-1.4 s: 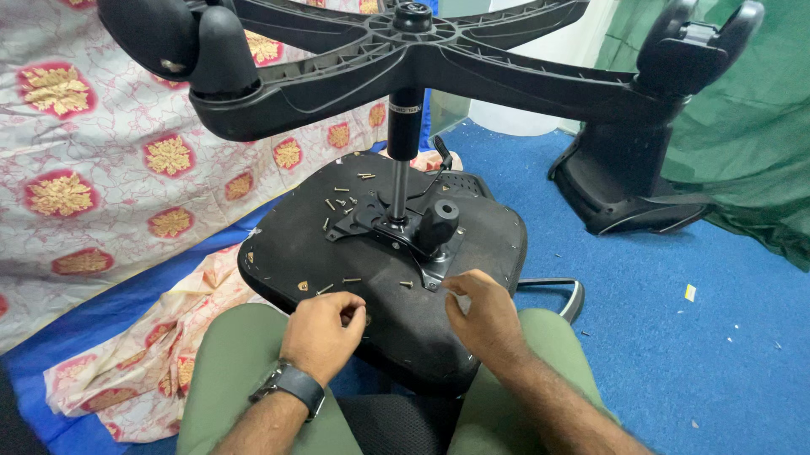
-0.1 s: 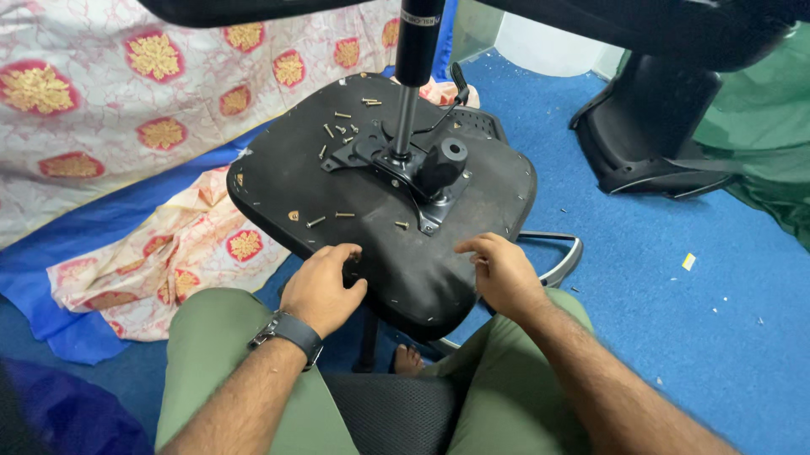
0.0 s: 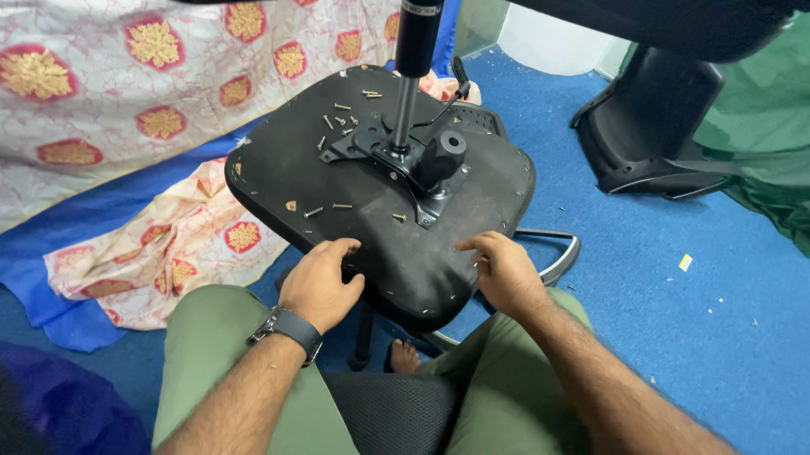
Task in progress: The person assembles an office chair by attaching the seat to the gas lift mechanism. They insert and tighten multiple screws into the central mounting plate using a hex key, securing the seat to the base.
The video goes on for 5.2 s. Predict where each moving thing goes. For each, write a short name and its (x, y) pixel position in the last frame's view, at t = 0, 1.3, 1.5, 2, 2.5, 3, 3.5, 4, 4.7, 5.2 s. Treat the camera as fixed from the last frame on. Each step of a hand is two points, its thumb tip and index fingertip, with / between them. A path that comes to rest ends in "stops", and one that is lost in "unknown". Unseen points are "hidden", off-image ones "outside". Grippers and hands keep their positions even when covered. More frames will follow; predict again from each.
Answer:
black-handled screwdriver: hidden (506, 306) (506, 306) (506, 306) (506, 306) (506, 306) (506, 306) (529, 295) (515, 308) (499, 290)
left hand: (359, 277)/(355, 245) (385, 319)/(397, 297) (406, 315)/(409, 300) (452, 312)/(452, 302) (486, 311)/(487, 298) (529, 317)/(509, 297) (524, 319)/(515, 314) (532, 313)/(527, 313) (521, 299)/(503, 299) (509, 282)/(496, 272)
right hand: (479, 258)/(461, 248) (523, 278)/(511, 259) (518, 280)/(503, 257) (534, 299)/(517, 281) (605, 316)/(579, 295) (601, 323)/(582, 312) (560, 332)/(547, 327) (545, 322)/(543, 312) (561, 335)/(548, 334) (525, 337)/(513, 327)

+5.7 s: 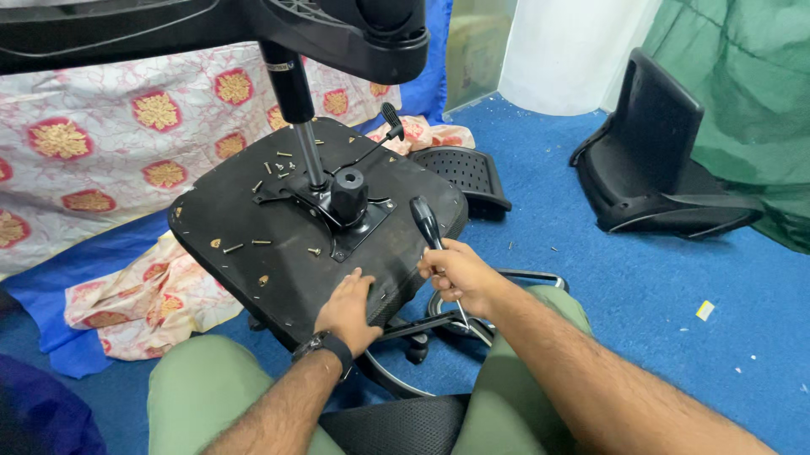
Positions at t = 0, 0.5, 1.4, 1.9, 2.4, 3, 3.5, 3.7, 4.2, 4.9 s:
black-handled screwdriver: (437, 250) (437, 214) (418, 184) (396, 210) (387, 214) (390, 215) (391, 207) (386, 201) (377, 201) (367, 189)
black office chair seat with gas lift and wheeled base: (320, 193) (309, 185) (343, 149) stops
short metal screw: (314, 250) (314, 250) hidden hidden (347, 228) (348, 227) (347, 226) (347, 225) (346, 224) (354, 227)
left hand: (381, 327)/(374, 275) (338, 332)/(349, 281) (329, 241)/(336, 226) (323, 231)/(323, 219) (338, 231)/(336, 224) (344, 223)/(342, 219) (346, 229)/(344, 222) (349, 237)/(346, 230) (339, 219)/(341, 215) (347, 232)/(345, 222)
right hand: (421, 261)/(426, 258) (418, 209)/(423, 222) (401, 206)/(399, 186) (380, 232)/(381, 214) (369, 236)/(372, 218) (372, 234)/(376, 217) (374, 226)/(378, 211) (368, 219)/(377, 197) (355, 199)/(373, 163) (353, 197)/(362, 146)

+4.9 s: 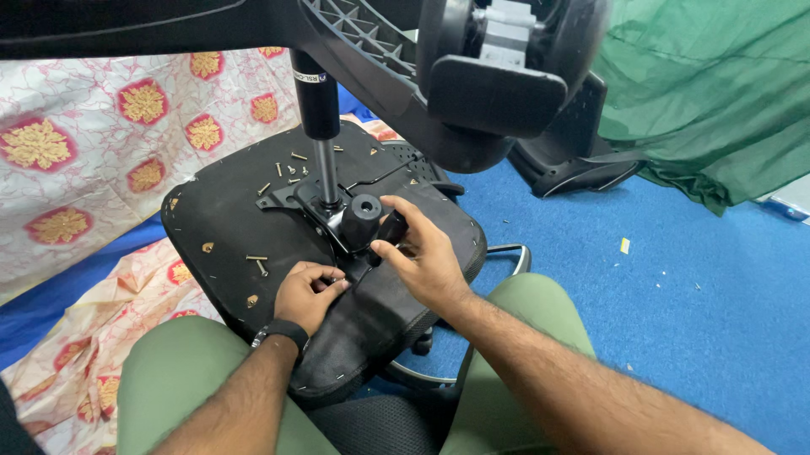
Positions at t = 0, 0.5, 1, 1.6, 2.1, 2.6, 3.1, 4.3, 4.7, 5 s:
black-handled screwdriver: (382, 240) (373, 240) (372, 239) (361, 233) (352, 237) (346, 235) (341, 238) stops
left hand: (346, 286)/(342, 277) (343, 285)/(339, 277) (345, 288)/(343, 275) (348, 289)/(343, 276) (350, 293)/(346, 276) (346, 289)/(341, 281) (343, 287)/(342, 277) (347, 297)/(344, 269) (344, 272)/(339, 243) (352, 249)/(336, 212)
right hand: (378, 247)/(383, 202) (369, 242)/(368, 199) (368, 243)/(365, 200) (357, 234)/(366, 194) (344, 241)/(349, 201) (346, 241)/(342, 197) (340, 247)/(336, 210) (339, 241)/(340, 215) (344, 239)/(344, 214) (342, 237)/(354, 217)

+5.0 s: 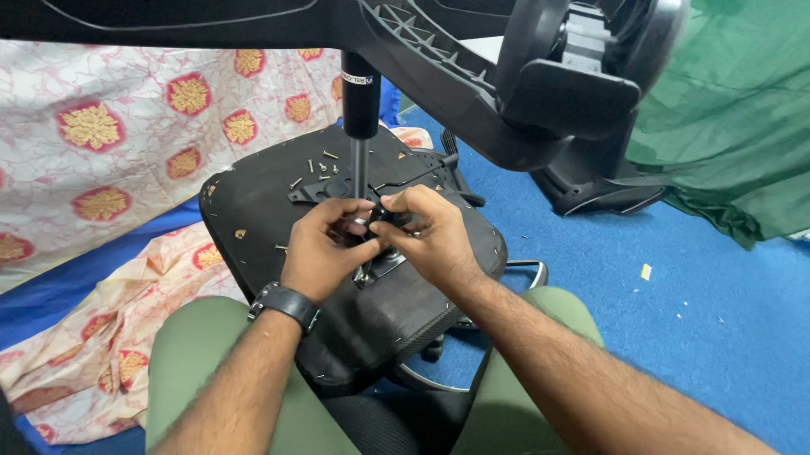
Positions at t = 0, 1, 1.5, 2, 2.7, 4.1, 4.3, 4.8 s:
left hand: (381, 242)/(369, 207) (376, 238)/(367, 189) (376, 233)/(371, 198) (376, 234)/(372, 198) (376, 240)/(370, 205) (380, 245)/(374, 215) (379, 241)/(374, 216) (378, 237)/(373, 209)
right hand: (374, 230)/(387, 211) (375, 232)/(380, 220) (371, 230)/(378, 222) (366, 230)/(376, 223) (374, 230)/(380, 223) (374, 235)/(386, 231) stops

